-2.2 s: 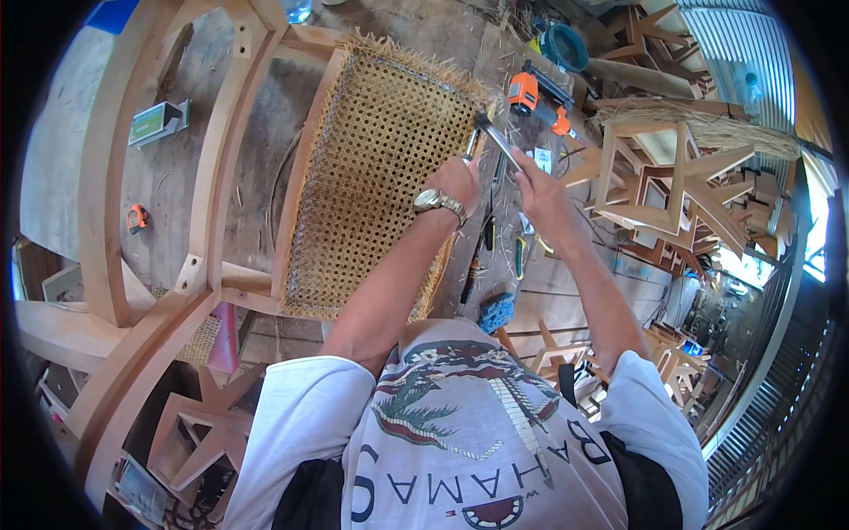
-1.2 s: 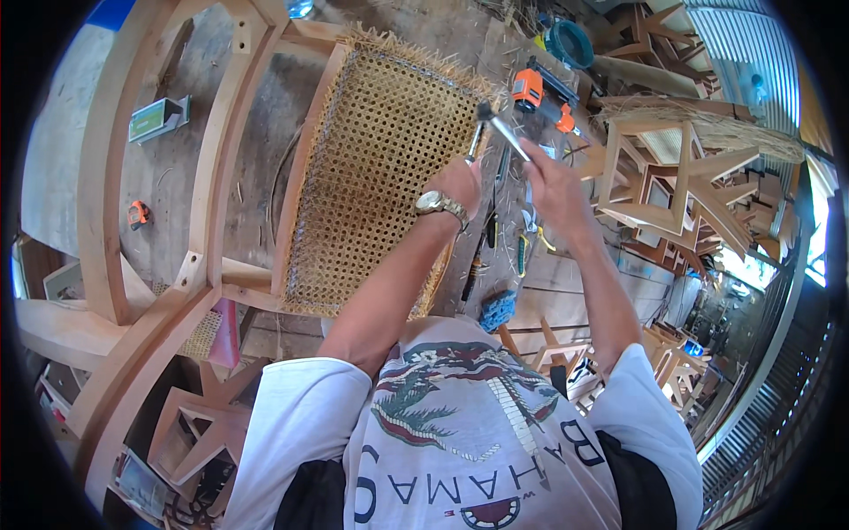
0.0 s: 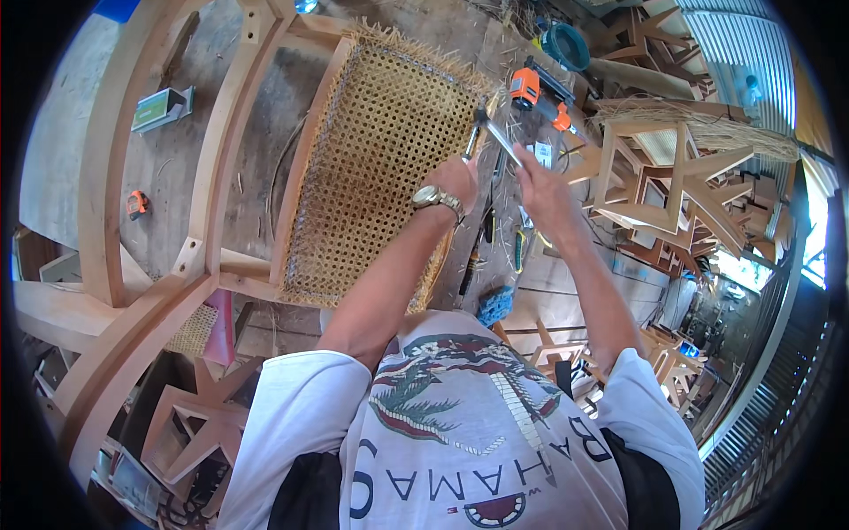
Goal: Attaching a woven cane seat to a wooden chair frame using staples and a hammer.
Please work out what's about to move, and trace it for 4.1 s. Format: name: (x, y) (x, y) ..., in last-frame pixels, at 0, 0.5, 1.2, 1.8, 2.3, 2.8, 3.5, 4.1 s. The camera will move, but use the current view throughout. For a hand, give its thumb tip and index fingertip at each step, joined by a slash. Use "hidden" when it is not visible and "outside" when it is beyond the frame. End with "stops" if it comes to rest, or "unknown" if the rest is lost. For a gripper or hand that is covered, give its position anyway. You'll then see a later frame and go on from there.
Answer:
metal-shafted hammer: (505, 143) (521, 114) (519, 128) (515, 131) (533, 126) (515, 140) (511, 147) (528, 133)
flat steel knife: (471, 147) (469, 147) (467, 154) (467, 153) (467, 154) (469, 158) (468, 162) (465, 165)
left hand: (472, 161)/(455, 174) (471, 164)/(456, 180) (468, 170)/(453, 186) (468, 169)/(453, 182) (468, 170)/(452, 184) (469, 178)/(454, 191) (468, 184)/(451, 193) (467, 187)/(451, 198)
right hand: (524, 165)/(522, 145) (536, 157)/(537, 130) (533, 167)/(535, 139) (520, 176)/(518, 151) (533, 177)/(539, 147) (527, 184)/(526, 157) (522, 184)/(522, 158) (540, 179)/(544, 148)

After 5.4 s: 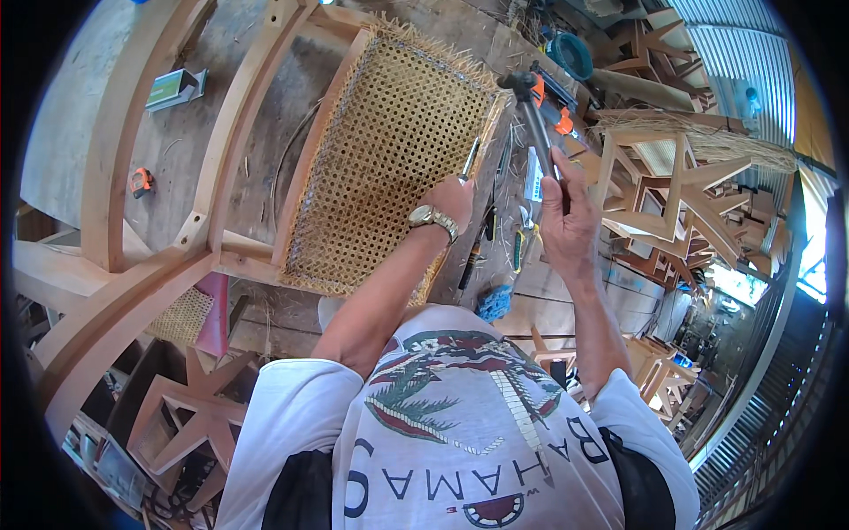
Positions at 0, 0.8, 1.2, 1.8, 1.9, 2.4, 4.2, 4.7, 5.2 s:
metal-shafted hammer: (537, 130) (505, 164) (527, 132) (506, 162) (517, 146) (498, 179) (502, 175) (509, 163) (496, 183)
flat steel knife: (468, 164) (468, 166) (468, 169) (466, 171) (464, 171) (464, 174) (461, 178) (462, 179) (458, 185)
left hand: (470, 183)/(453, 193) (469, 187)/(455, 199) (467, 189)/(452, 202) (468, 190)/(455, 201) (466, 190)/(451, 200) (465, 192)/(452, 205) (463, 197)/(448, 210) stops
right hand: (545, 184)/(556, 151) (521, 189)/(520, 170) (543, 176)/(544, 148) (525, 193)/(523, 172) (532, 190)/(533, 165) (520, 203)/(520, 180) (513, 216)/(513, 195) (520, 212)/(523, 187) (515, 209)/(515, 187)

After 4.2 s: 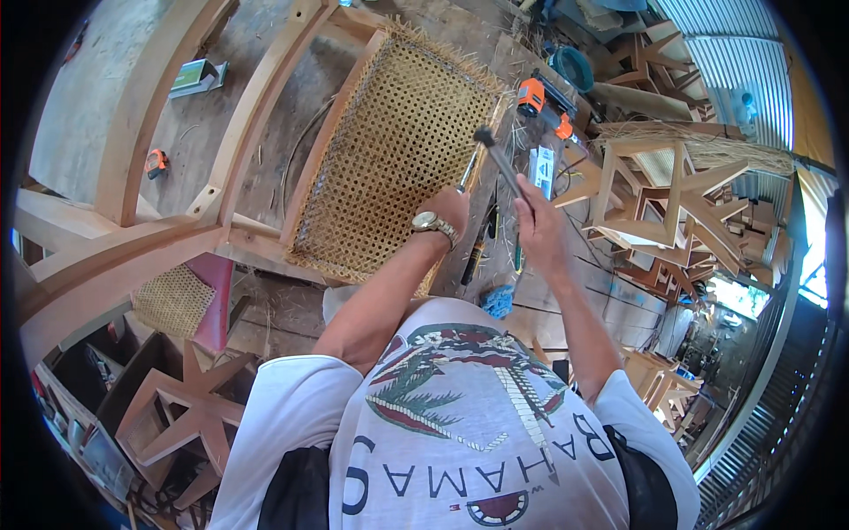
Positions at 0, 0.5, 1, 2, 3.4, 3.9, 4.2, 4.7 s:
metal-shafted hammer: (505, 168) (512, 153) (500, 175) (503, 179) (504, 173) (497, 181) (500, 179) (493, 198)
flat steel knife: (467, 175) (467, 176) (464, 181) (464, 186) (460, 192) (458, 196) (457, 198) (454, 205)
left hand: (468, 192)/(453, 206) (466, 194)/(453, 204) (465, 197)/(453, 210) (462, 206)/(448, 219) (464, 209)/(448, 226) (463, 211)/(447, 224) (458, 216)/(443, 228) (458, 218)/(444, 230)

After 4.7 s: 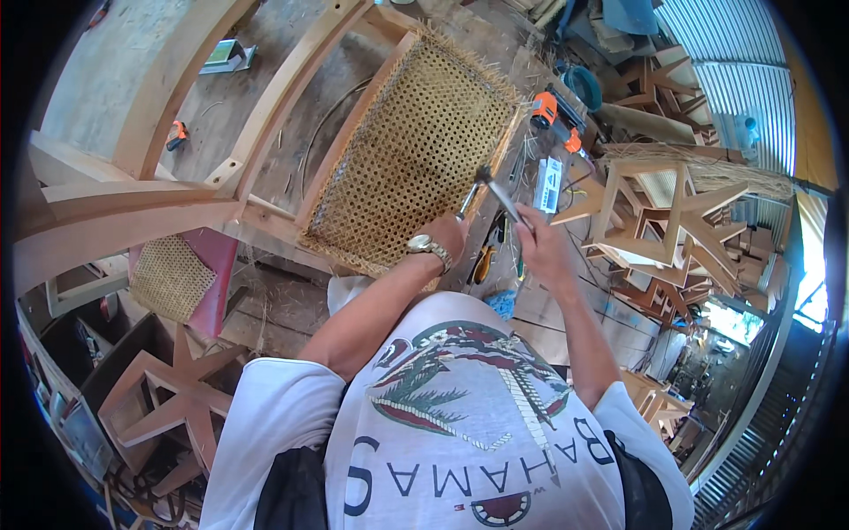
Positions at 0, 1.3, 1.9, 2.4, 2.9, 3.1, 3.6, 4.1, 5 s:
metal-shafted hammer: (505, 200) (517, 175) (513, 193) (500, 203) (494, 218) (506, 196) (504, 229) (515, 316) (486, 259)
flat steel knife: (466, 205) (464, 209) (460, 212) (460, 213) (461, 218) (460, 218) (457, 221) (472, 117) (459, 265)
left hand: (469, 218)/(453, 230) (463, 229)/(446, 239) (462, 230)/(445, 241) (460, 231)/(443, 240) (460, 234)/(444, 246) (460, 236)/(442, 248) (460, 239)/(442, 251) (467, 142)/(451, 142) (452, 277)/(441, 302)
right hand: (522, 225)/(523, 206) (527, 223)/(530, 199) (522, 230)/(525, 207) (516, 232)/(515, 211) (513, 239)/(514, 217) (515, 236)/(517, 214) (518, 262)/(521, 245) (505, 343)/(503, 348) (485, 291)/(502, 279)

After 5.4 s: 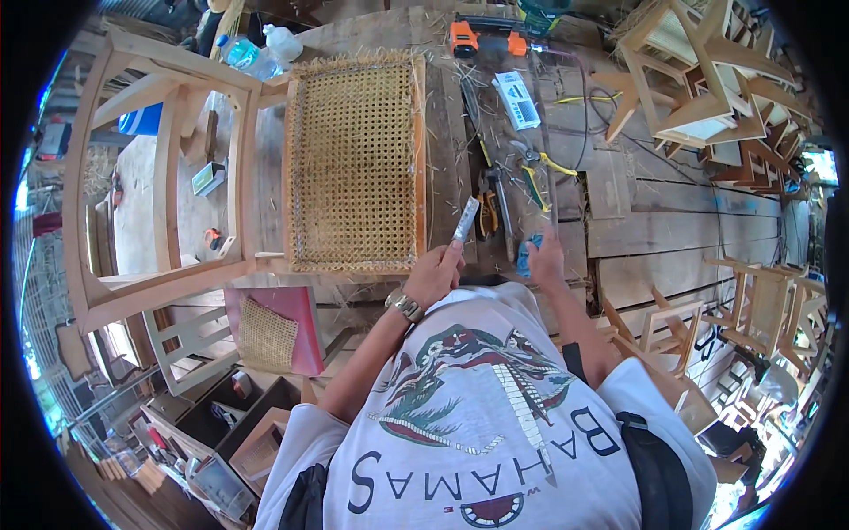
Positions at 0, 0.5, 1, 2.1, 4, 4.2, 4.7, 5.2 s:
flat steel knife: (463, 227) (485, 241) (348, 283) (313, 315) (304, 337) (303, 345) (306, 329) (306, 320)
blue scrub brush: (528, 256) (561, 225) (395, 80) (383, 101) (422, 72) (418, 96) (414, 98) (416, 108)
left hand: (456, 242)/(457, 268) (472, 262)/(462, 283) (347, 298)/(364, 318) (314, 331)/(334, 346) (298, 342)/(317, 354) (299, 350)/(318, 360) (304, 334)/(321, 346) (305, 323)/(323, 338)
right hand: (527, 243)/(539, 225) (570, 214)/(574, 215) (429, 92)/(421, 75) (433, 108)/(401, 104) (439, 72)/(440, 60) (429, 107)/(430, 97) (431, 101)/(429, 98) (429, 108)/(426, 105)

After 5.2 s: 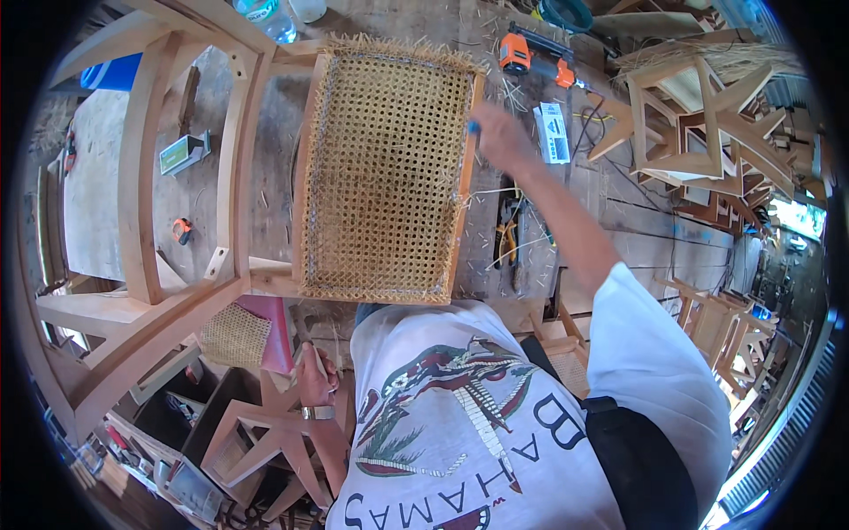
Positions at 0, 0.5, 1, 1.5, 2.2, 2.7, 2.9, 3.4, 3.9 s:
metal-shafted hammer: (516, 238) (516, 238) (516, 238) (516, 238) (520, 225) (559, 248) (579, 270) (572, 262) (547, 238)
flat steel knife: (304, 337) (309, 347) (323, 350) (332, 338) (418, 240) (441, 212) (448, 210) stops
blue scrub brush: (475, 129) (491, 83) (492, 187) (541, 267) stops
left hand: (304, 341)/(322, 355) (308, 353)/(327, 365) (321, 352)/(340, 364) (329, 345)/(350, 355) (419, 262)/(424, 273) (438, 234)/(437, 252) (444, 230)/(441, 249) (446, 231)/(436, 245) (446, 228)/(437, 243)
right hand: (478, 126)/(475, 122) (494, 86)/(487, 66) (493, 186)/(491, 171) (532, 262)/(533, 239) (513, 253)/(524, 218) (568, 256)/(569, 234) (596, 283)/(599, 272) (586, 277)/(586, 263) (571, 259)/(569, 258)

